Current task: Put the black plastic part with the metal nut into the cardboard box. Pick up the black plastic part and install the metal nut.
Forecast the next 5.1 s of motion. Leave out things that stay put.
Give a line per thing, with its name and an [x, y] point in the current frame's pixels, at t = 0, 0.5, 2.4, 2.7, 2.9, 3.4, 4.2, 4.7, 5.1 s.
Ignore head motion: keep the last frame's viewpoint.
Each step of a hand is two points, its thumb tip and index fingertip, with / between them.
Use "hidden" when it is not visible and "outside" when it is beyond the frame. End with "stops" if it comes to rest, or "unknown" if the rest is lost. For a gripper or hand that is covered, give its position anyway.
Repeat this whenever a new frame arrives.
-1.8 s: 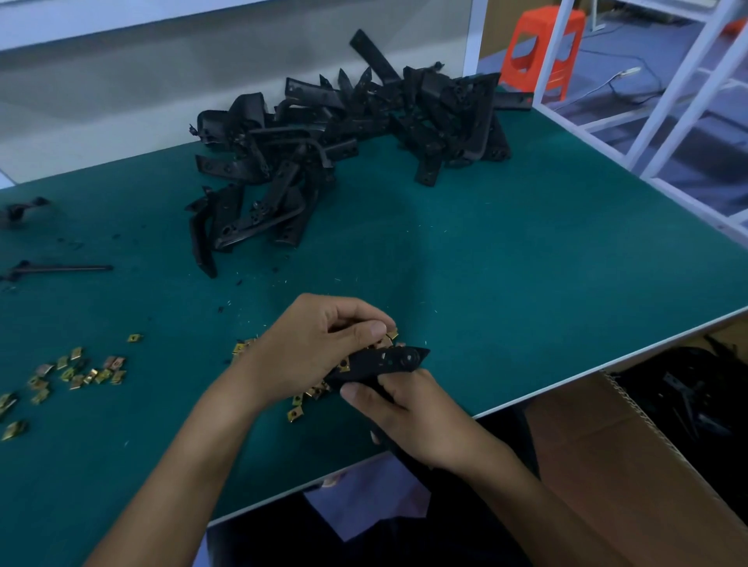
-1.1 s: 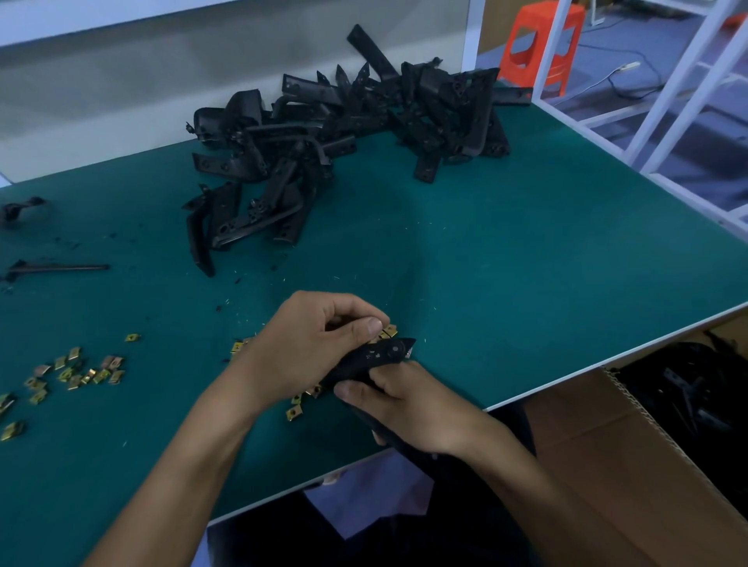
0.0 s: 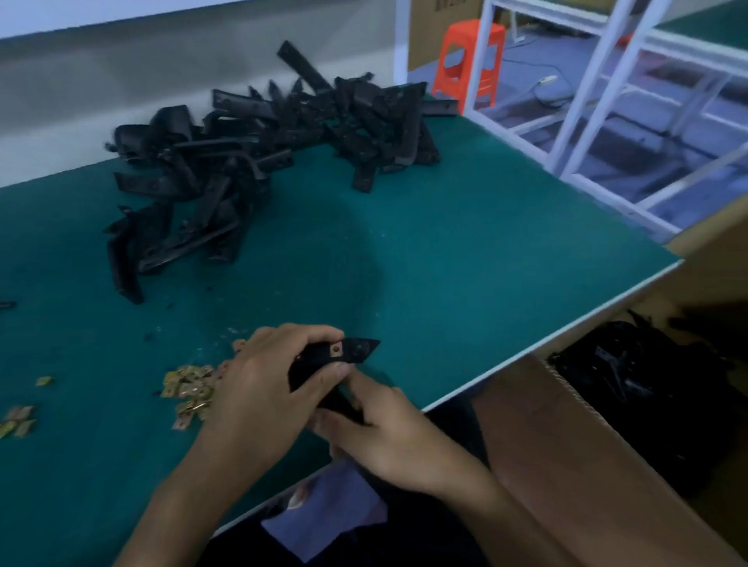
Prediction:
black angled plastic part: [325, 380] [684, 411] hidden hidden hidden hidden hidden hidden hidden
black angled plastic part: [210, 201] hidden [341, 396] [362, 425] [338, 388] [317, 378] stops
brass clip nut: [337, 350] [739, 376] hidden hidden hidden hidden hidden hidden hidden
brass clip nut: hidden hidden hidden hidden hidden [184, 414] [177, 377] [232, 382] [236, 388]
left hand: [343, 368]/[345, 342] [539, 430]/[560, 381] [274, 408]/[275, 391] [300, 435]/[305, 375] [201, 402]/[226, 385] [191, 424]/[183, 422] [181, 381]/[191, 381] [231, 388]/[230, 368] [237, 396]/[236, 382]
right hand: [310, 408]/[310, 393] [687, 453]/[683, 432] unknown

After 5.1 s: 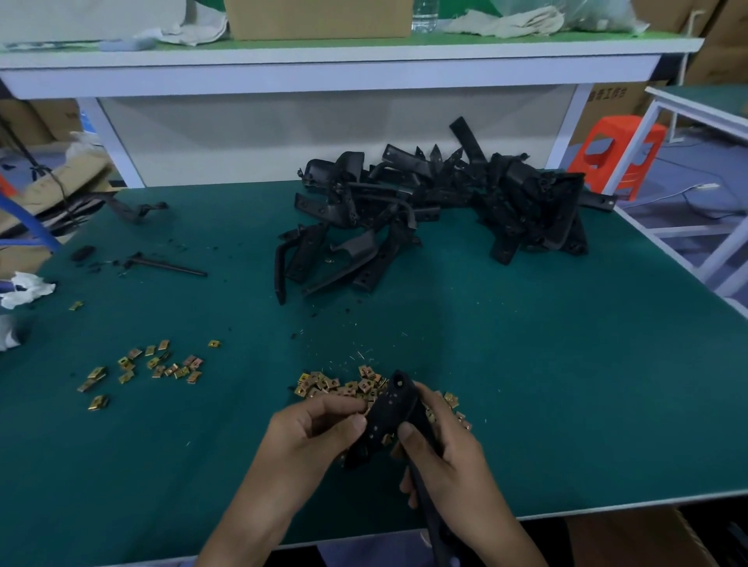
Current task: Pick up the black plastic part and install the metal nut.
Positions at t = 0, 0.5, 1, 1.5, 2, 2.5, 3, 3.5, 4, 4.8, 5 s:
black angled plastic part: [415, 427] [409, 431] [416, 421] [424, 420] [434, 416] [429, 414] [425, 421] [421, 424] stops
brass clip nut: [365, 414] [369, 414] [373, 415] [377, 415] [391, 404] [385, 409] [377, 418] [372, 424] stops
brass clip nut: hidden hidden hidden hidden hidden [367, 370] [383, 369] [388, 378] [390, 383] [397, 399] [398, 398]
left hand: [361, 422]/[368, 410] [370, 445]/[378, 402] [377, 418]/[376, 412] [395, 427]/[373, 423] [363, 372]/[355, 385] [369, 369]/[363, 364] [379, 372]/[385, 352] [383, 378]/[395, 368] [384, 383]/[398, 374] [394, 395]/[407, 372] [393, 392]/[406, 371]
right hand: [401, 423]/[407, 380] [397, 428]/[398, 386] [408, 418]/[413, 388] [416, 421]/[424, 384] [423, 414]/[438, 381] [419, 411]/[435, 380] [414, 422]/[423, 383] [409, 418]/[418, 385] [408, 420]/[415, 386] [408, 425]/[408, 390] [407, 419]/[410, 389]

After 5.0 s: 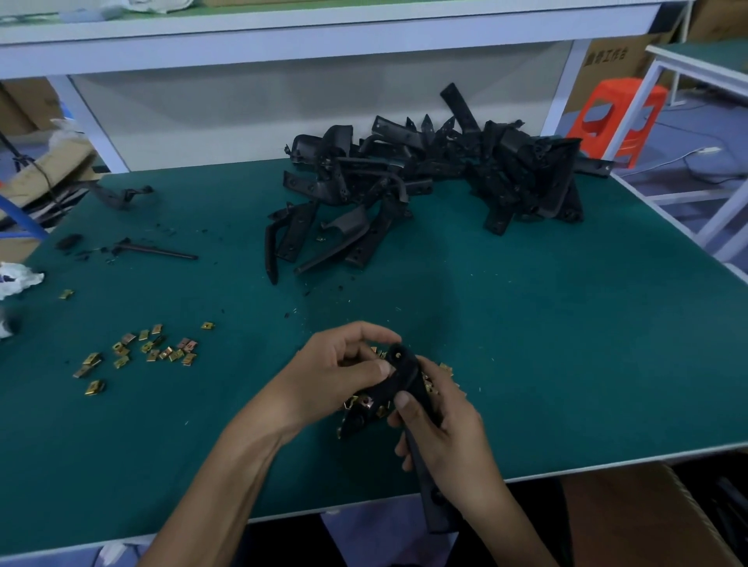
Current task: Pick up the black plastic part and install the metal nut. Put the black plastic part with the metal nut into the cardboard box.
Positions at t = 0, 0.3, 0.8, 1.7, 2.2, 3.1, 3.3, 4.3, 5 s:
black angled plastic part: [414, 397] [478, 423] outside hidden hidden hidden hidden hidden hidden
black angled plastic part: [341, 235] [341, 235] [341, 235] [341, 235] [341, 235] [336, 253] [329, 252] [488, 353] [470, 372]
brass clip nut: [365, 401] [425, 423] outside hidden hidden hidden hidden hidden hidden
brass clip nut: [390, 369] [459, 394] outside hidden hidden hidden hidden hidden hidden
left hand: [386, 364]/[398, 343] [453, 385]/[467, 365] [677, 516]/[719, 507] [319, 281]/[318, 260] [292, 269]/[289, 260] [323, 291]/[292, 294] [314, 292]/[288, 295] [420, 404]/[411, 363] [400, 333]/[398, 332]
right hand: [401, 389]/[402, 360] [464, 421]/[485, 381] outside [443, 369]/[441, 359] [438, 373]/[434, 371] [441, 370]/[435, 371] [438, 373]/[434, 375] [450, 357]/[476, 341] [432, 365]/[465, 332]

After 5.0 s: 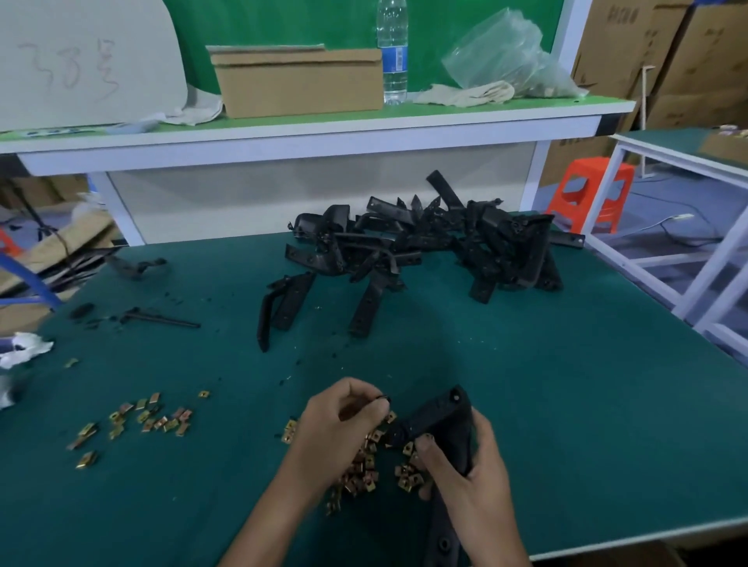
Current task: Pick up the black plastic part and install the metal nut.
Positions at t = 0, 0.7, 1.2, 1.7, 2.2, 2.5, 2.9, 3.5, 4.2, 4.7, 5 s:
black angled plastic part: [452, 444] [443, 451] [436, 448] [454, 442] [455, 440] [457, 441] [453, 444] [442, 447] [432, 448] stops
brass clip nut: [383, 400] [393, 413] [394, 431] [413, 419] [410, 421] [409, 421] [405, 426] hidden hidden hidden hidden
brass clip nut: hidden hidden hidden hidden hidden [385, 394] [395, 390] [412, 397] [400, 398] [394, 404] [394, 402]
left hand: [386, 403]/[384, 403] [395, 419]/[399, 415] [398, 434]/[400, 433] [345, 401]/[353, 397] [393, 412]/[395, 408] [383, 390]/[393, 390] [391, 386]/[405, 382] [408, 401]/[416, 391] [398, 402]/[404, 394] stops
right hand: [417, 437]/[448, 403] [424, 439]/[436, 402] [422, 442]/[429, 409] [436, 433]/[441, 414] [434, 433]/[441, 415] [435, 432]/[442, 416] [431, 432]/[438, 418] [421, 437]/[425, 415] [414, 437]/[416, 408] [415, 438]/[415, 415] [416, 436]/[416, 416]

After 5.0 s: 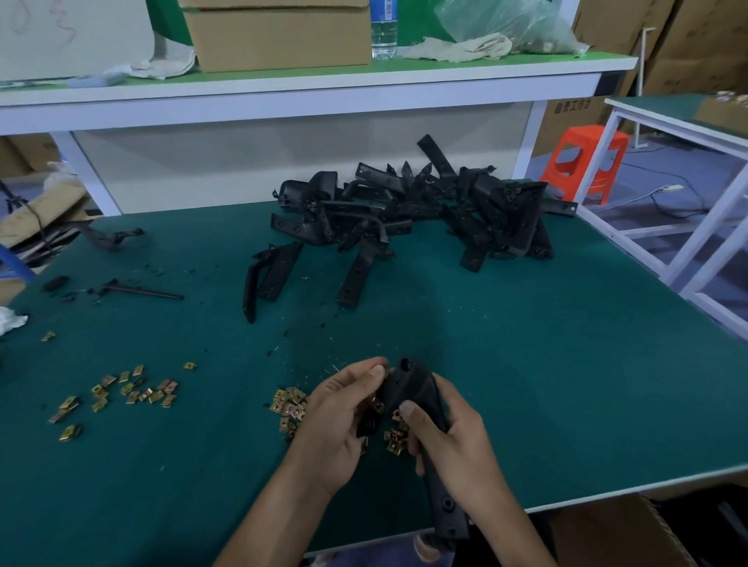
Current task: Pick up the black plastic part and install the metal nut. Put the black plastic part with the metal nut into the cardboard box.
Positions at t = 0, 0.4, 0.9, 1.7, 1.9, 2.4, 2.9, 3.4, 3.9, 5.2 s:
black angled plastic part: [423, 409] [420, 412] [437, 415] hidden hidden hidden hidden hidden hidden hidden
black angled plastic part: [360, 270] [360, 270] [360, 270] [360, 270] [360, 270] [359, 267] [382, 265] [468, 410] [449, 411] [412, 418]
brass clip nut: [383, 368] [389, 371] [412, 378] hidden hidden hidden hidden hidden hidden hidden
left hand: [383, 371]/[389, 363] [388, 374]/[395, 364] [410, 389]/[425, 367] [490, 465]/[516, 456] [421, 388]/[436, 381] [353, 295]/[337, 293] [360, 303]/[358, 318] [375, 379]/[374, 365] [368, 371]/[359, 368] [386, 341]/[401, 332]
right hand: [405, 401]/[405, 381] [401, 404]/[403, 380] [414, 404]/[419, 383] outside [607, 458]/[614, 433] [443, 396]/[444, 384] [437, 387]/[436, 381] [446, 381]/[435, 426] [434, 394]/[421, 414] [404, 402]/[412, 434]

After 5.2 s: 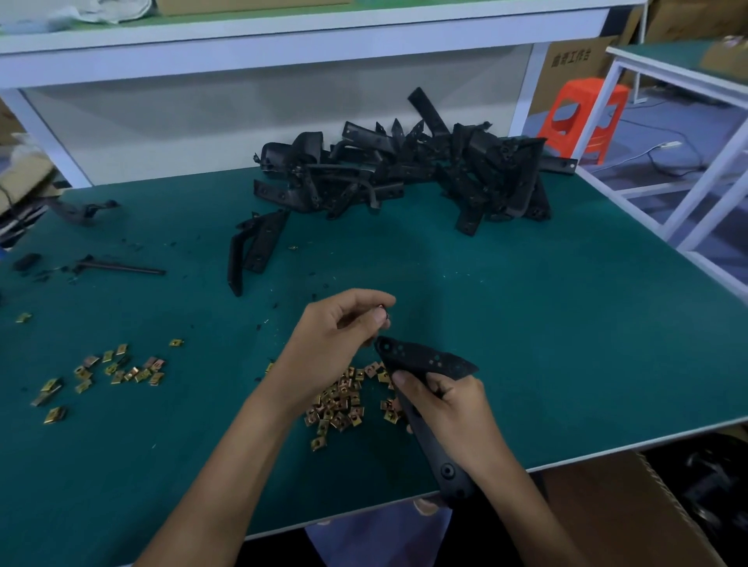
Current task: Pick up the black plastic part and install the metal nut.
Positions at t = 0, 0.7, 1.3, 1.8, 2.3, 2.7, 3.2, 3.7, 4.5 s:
black angled plastic part: [409, 386] [407, 391] [402, 393] [406, 394] [412, 385] [429, 373] [401, 380] [403, 303] [372, 304]
brass clip nut: [382, 309] [390, 330] [387, 344] [387, 359] [410, 354] [441, 341] [403, 353] [387, 283] [355, 300]
brass clip nut: hidden hidden hidden hidden hidden [391, 370] [360, 326] [348, 279] [357, 262]
left hand: [379, 310]/[395, 300] [389, 326]/[407, 325] [385, 332]/[402, 331] [385, 346]/[403, 348] [369, 327]/[382, 333] [395, 366]/[392, 361] [361, 328]/[365, 316] [347, 283]/[355, 272] [354, 260]/[360, 252]
right hand: [400, 371]/[409, 403] [392, 376]/[408, 408] [384, 380]/[385, 399] [388, 382]/[397, 407] [403, 377]/[408, 408] [419, 366]/[443, 410] [395, 381]/[399, 401] [389, 300]/[418, 324] [361, 320]/[384, 306]

